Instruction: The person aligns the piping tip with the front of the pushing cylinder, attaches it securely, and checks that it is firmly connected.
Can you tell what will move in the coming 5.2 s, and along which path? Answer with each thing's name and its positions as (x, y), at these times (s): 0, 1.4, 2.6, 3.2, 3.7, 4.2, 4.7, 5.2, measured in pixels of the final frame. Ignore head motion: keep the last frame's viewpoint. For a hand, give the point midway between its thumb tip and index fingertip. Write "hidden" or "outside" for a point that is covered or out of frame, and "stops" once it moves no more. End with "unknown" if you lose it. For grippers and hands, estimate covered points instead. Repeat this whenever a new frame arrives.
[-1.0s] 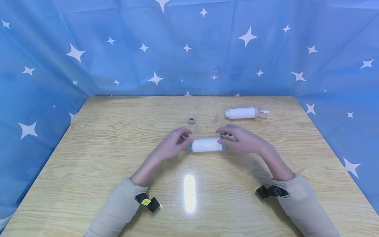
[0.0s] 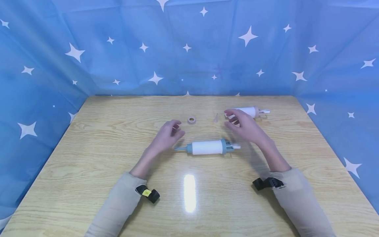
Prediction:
pink screw collar ring: (192, 120) (192, 120) (191, 123) (191, 124) (188, 125) (188, 118) (194, 116) (202, 117)
left hand: (188, 128) (194, 122) (198, 124) (197, 124) (195, 126) (194, 117) (201, 117) (208, 117)
right hand: (229, 118) (220, 116) (223, 121) (221, 123) (221, 121) (220, 122) (216, 120) (216, 120)

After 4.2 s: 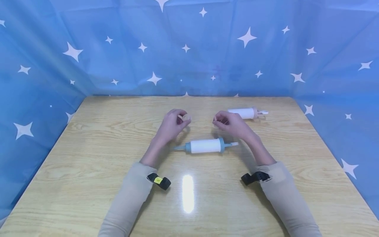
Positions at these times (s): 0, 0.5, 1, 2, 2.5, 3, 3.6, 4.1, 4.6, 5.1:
pink screw collar ring: (187, 118) (193, 117) (201, 118) (206, 121) (206, 121) (204, 119) (204, 119) (206, 121) (207, 123) (208, 124)
thin pink piping tip: (214, 120) (211, 118) (209, 118) (211, 121) (206, 122) (201, 122) (201, 121) (200, 121) (197, 124) (197, 125)
left hand: (193, 118) (200, 117) (207, 118) (211, 122) (211, 122) (209, 120) (209, 121) (211, 123) (212, 124) (213, 126)

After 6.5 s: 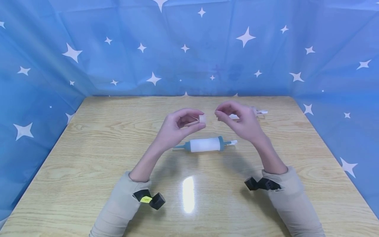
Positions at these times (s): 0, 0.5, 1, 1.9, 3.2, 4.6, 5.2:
white and pink pushing cylinder: (241, 115) (241, 115) (241, 115) (242, 113) (245, 117) (236, 113) (232, 117)
right hand: (222, 114) (227, 110) (234, 105) (239, 111) (242, 117) (231, 112) (226, 117)

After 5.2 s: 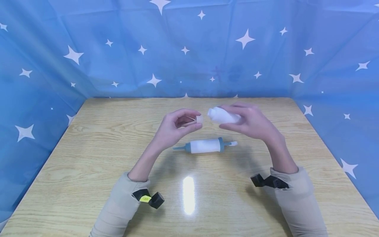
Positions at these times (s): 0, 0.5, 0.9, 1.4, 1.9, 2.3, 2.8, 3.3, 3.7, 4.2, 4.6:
white and pink pushing cylinder: (232, 118) (228, 121) (227, 123) (227, 125) (227, 126) (227, 126) (227, 126) (227, 126) (226, 128) stops
right hand: (226, 118) (222, 123) (219, 125) (219, 127) (218, 128) (219, 127) (218, 127) (218, 128) stops

